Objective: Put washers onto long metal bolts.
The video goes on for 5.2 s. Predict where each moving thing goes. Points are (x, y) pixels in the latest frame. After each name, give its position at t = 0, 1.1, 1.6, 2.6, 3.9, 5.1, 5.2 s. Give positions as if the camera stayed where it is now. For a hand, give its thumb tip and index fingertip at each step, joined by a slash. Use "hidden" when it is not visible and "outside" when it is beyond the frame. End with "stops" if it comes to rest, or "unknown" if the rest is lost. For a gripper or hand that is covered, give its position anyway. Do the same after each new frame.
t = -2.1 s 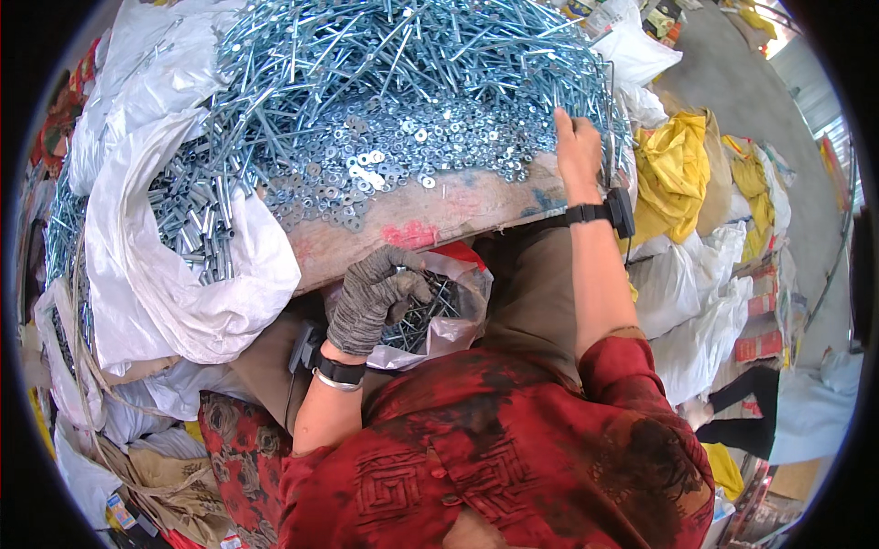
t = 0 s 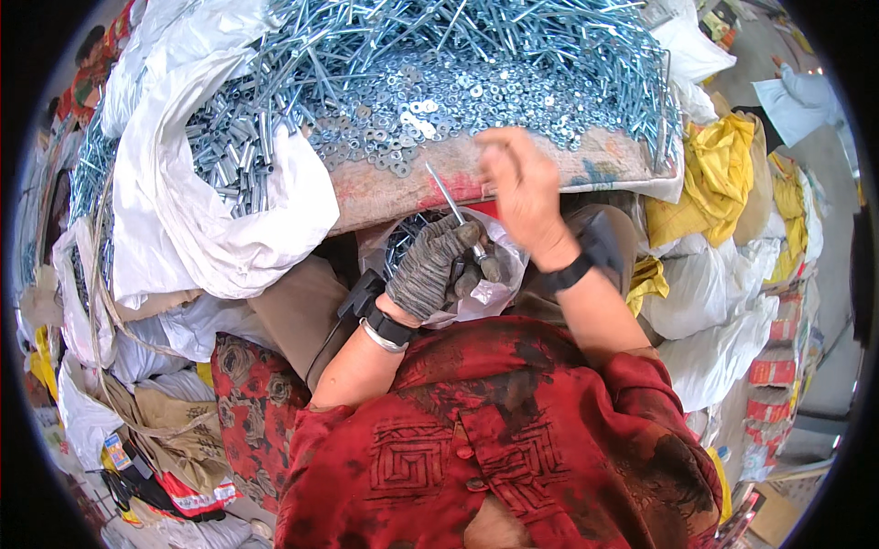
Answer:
long metal bolt: (453, 209) (427, 188) (432, 189) (443, 189) (502, 239) (763, 263) (767, 279)
small metal washer: hidden hidden hidden (476, 132) (531, 221) hidden hidden
left hand: (472, 230)/(479, 241) (453, 206)/(463, 220) (460, 210)/(468, 225) (474, 220)/(473, 240) (474, 267)/(466, 258) (535, 254)/(531, 239) (531, 257)/(527, 241)
right hand: (473, 165)/(470, 148) (459, 134)/(459, 127) (470, 131)/(464, 126) (485, 134)/(482, 128) (537, 208)/(524, 212) (351, 404)/(335, 424) (353, 407)/(340, 417)

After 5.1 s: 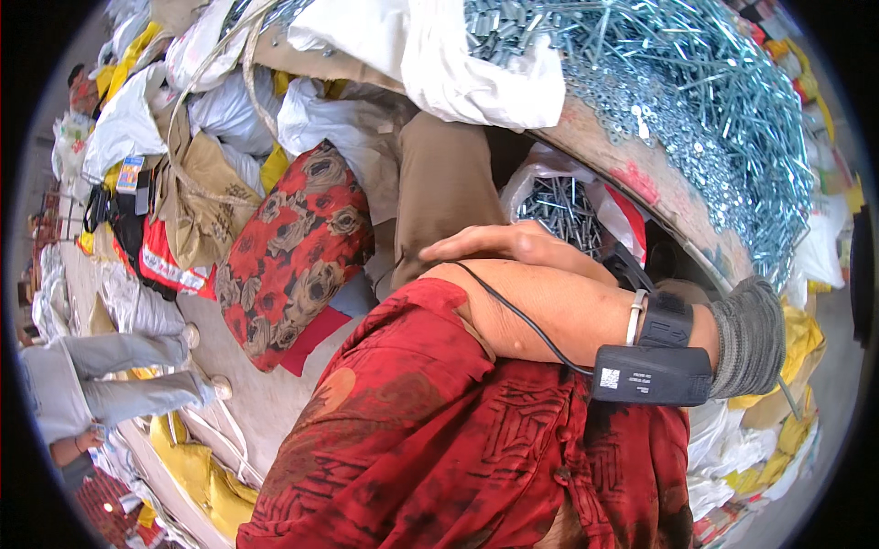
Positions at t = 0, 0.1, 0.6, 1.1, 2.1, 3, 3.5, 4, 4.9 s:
long metal bolt: (788, 397) (784, 411) (754, 418) (735, 340) (641, 178) (642, 210) (665, 212) (621, 115) (662, 210)
small metal washer: hidden hidden hidden hidden (631, 191) (627, 220) (645, 215) (611, 138) (641, 210)
left hand: (653, 274)/(657, 262) (649, 275)/(653, 261) (672, 319)/(681, 305) (574, 206)/(582, 183) (634, 220)/(619, 223) (618, 238)/(619, 227) (627, 229)/(629, 213) (614, 170)/(614, 162) (623, 223)/(624, 208)
right hand: (523, 241)/(458, 259) (510, 249)/(458, 261) (505, 263)/(473, 260) (611, 226)/(598, 228) (665, 172)/(677, 168) (685, 184)/(678, 174) (677, 214)/(673, 195) (665, 200)/(650, 169) (663, 188)/(661, 193)

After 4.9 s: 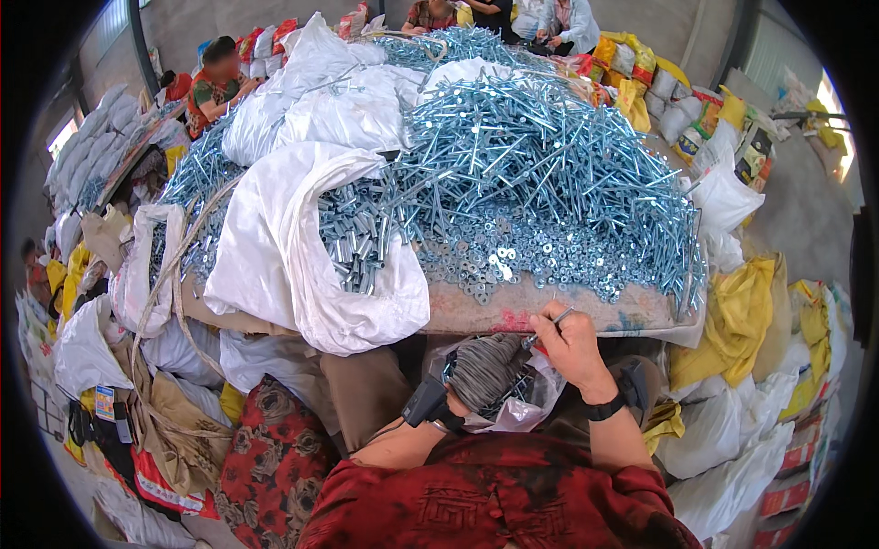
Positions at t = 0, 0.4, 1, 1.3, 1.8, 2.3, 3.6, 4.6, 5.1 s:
long metal bolt: (547, 329) (553, 322) (548, 365) hidden hidden hidden hidden hidden hidden
long metal bolt: hidden hidden hidden hidden hidden (580, 311) (562, 325) (512, 329) (472, 300)
small metal washer: (529, 342) (529, 355) (530, 380) hidden hidden hidden hidden hidden hidden
short metal sleeve: hidden hidden hidden hidden (511, 342) (496, 317) (487, 328) (477, 314) (483, 320)
left hand: (522, 356)/(519, 344) (524, 347)/(524, 324) (515, 390)/(518, 376) (462, 297)/(479, 303) (525, 345)/(531, 346) (482, 309)/(501, 299) (486, 310)/(494, 321) (474, 296)/(486, 310) (485, 307)/(496, 327)
right hand: (533, 319)/(536, 321) (538, 315)/(548, 335) (537, 383)/(540, 384) (582, 254)/(581, 261) (601, 224)/(602, 224) (610, 309)/(604, 303) (613, 318)/(598, 314) (548, 346)/(543, 362) (487, 331)/(503, 334)

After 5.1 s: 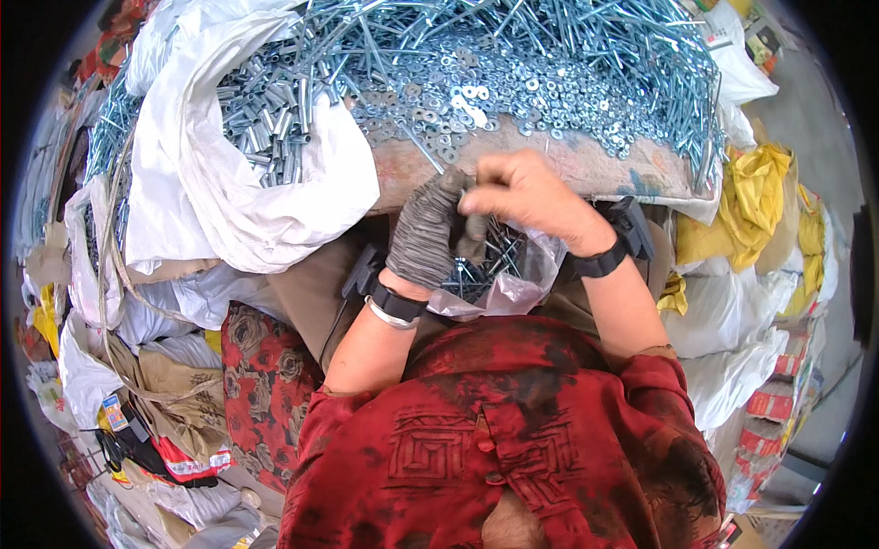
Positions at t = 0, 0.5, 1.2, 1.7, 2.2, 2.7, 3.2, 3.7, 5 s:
long metal bolt: (435, 163) (424, 159) (436, 160) (462, 160) (529, 197) (534, 204) (504, 174) (527, 200) (540, 182)
small metal washer: hidden (496, 130) hidden hidden (560, 171) (562, 184) (498, 201) (512, 217) (517, 217)
left hand: (454, 170)/(474, 196) (452, 168)/(471, 186) (464, 179)/(475, 197) (493, 198)/(494, 209) (506, 238)/(493, 225) (504, 237)/(490, 227) (506, 228)/(493, 219) (511, 239)/(500, 220) (522, 244)/(506, 232)
right hand: (462, 204)/(485, 204) (501, 124)/(501, 117) (501, 135)/(508, 119) (498, 146)/(508, 136) (561, 166)/(555, 168) (571, 167)/(555, 177) (535, 135)/(548, 130) (555, 157)/(552, 161) (606, 192)/(573, 184)

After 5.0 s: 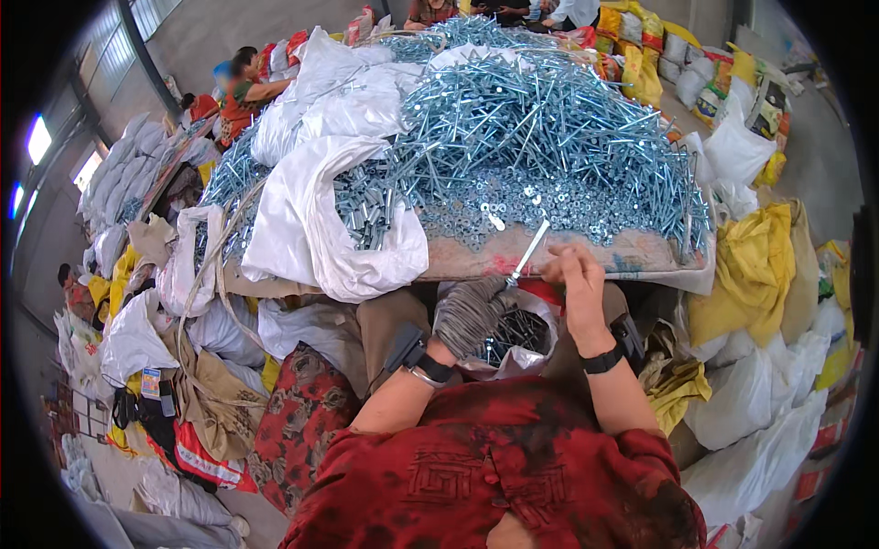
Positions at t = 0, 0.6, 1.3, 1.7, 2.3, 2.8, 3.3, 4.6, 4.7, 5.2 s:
long metal bolt: (527, 255) (545, 267) (522, 296) hidden hidden hidden hidden hidden hidden hidden
handful of metal sleeves: hidden hidden hidden hidden hidden (345, 201) (463, 218) (434, 225) (447, 225) (472, 238)
left hand: (514, 297)/(506, 292) (511, 303)/(513, 286) (490, 295)/(488, 287) (378, 210)/(362, 208) (389, 217)/(376, 215) (336, 184)/(346, 187) (459, 201)/(472, 209) (439, 211)/(450, 218) (454, 214)/(461, 220) (481, 233)/(483, 232)
right hand: (561, 250)/(545, 252) (534, 259)/(532, 273) (518, 298)/(527, 303) (542, 276)/(543, 274) unknown

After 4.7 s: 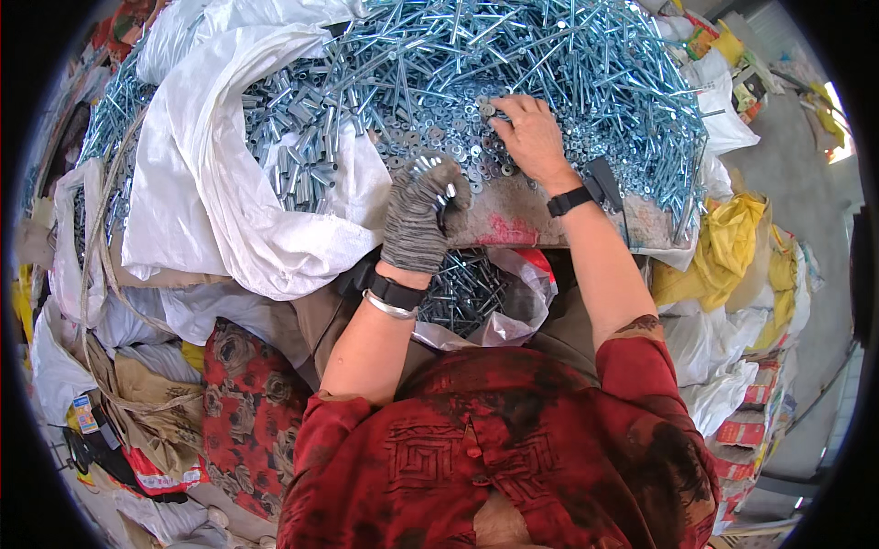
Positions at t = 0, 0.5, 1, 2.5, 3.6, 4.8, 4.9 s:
handful of metal sleeves: (435, 180) (462, 194) (467, 193) hidden hidden hidden hidden
left hand: (450, 165)/(456, 172) (479, 191)/(477, 186) (488, 184)/(486, 194) (513, 175)/(509, 169) (543, 191)/(535, 174) (539, 198)/(532, 194) (539, 192)/(532, 190)
right hand: (494, 120)/(493, 102) (487, 145)/(483, 129) (461, 125)/(463, 107) (482, 51)/(450, 25) (482, 123)/(488, 104) outside outside

